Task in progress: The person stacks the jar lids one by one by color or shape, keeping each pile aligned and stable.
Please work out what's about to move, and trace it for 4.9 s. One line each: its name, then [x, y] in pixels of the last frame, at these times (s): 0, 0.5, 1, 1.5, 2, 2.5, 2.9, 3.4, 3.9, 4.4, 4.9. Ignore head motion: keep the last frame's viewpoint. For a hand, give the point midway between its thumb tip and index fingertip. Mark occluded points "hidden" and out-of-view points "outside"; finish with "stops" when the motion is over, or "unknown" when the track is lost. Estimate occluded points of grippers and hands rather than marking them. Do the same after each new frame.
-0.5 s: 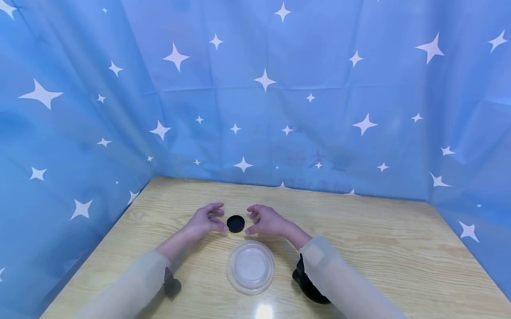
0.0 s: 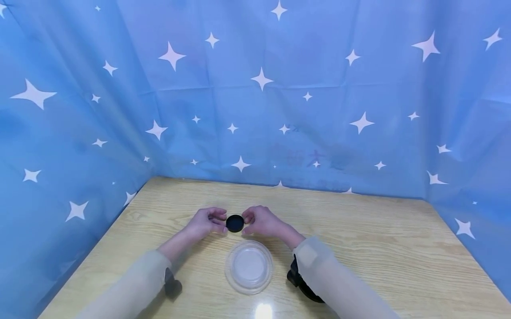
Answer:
small black jar lid: [235, 223] [240, 227] [240, 227] [244, 225] [265, 231] [287, 243] [303, 257] [314, 264] [318, 269] stops
left hand: [233, 222] [239, 227] [241, 228] [246, 226] [264, 232] [288, 244] [304, 257] [316, 264] [320, 270] [323, 273] [323, 273]
right hand: [248, 226] [251, 228] [250, 229] [255, 227] [275, 233] [299, 247] [315, 261] [325, 267] [329, 271] stops

